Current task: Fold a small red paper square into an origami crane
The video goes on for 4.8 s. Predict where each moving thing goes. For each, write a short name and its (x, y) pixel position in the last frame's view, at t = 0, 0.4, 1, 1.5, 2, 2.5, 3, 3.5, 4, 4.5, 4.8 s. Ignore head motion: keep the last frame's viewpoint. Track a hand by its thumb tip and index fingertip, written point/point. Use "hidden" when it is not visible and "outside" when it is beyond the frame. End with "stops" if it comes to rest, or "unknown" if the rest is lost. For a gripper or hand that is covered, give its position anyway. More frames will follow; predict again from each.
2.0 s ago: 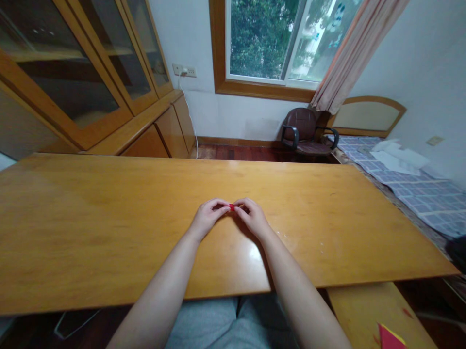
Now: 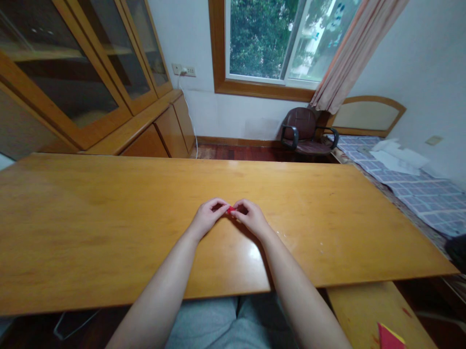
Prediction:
right hand: (231, 213)/(233, 211) (233, 210)/(233, 208) (233, 210)/(234, 211) (234, 208)/(232, 207) (236, 207)/(232, 206) (235, 208)/(231, 206) (234, 209)/(232, 204) (236, 207)/(233, 201) (234, 209)/(230, 205) (236, 206)/(233, 208) (235, 207)/(232, 209)

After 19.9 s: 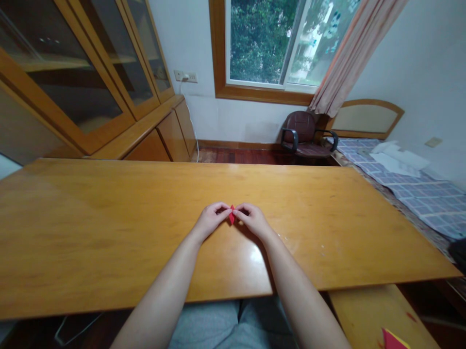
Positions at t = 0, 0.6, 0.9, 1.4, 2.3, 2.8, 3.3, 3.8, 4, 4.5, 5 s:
small red folded origami paper: (232, 214) (232, 214) (231, 211) (236, 207) (234, 203) (232, 204) (233, 205) stops

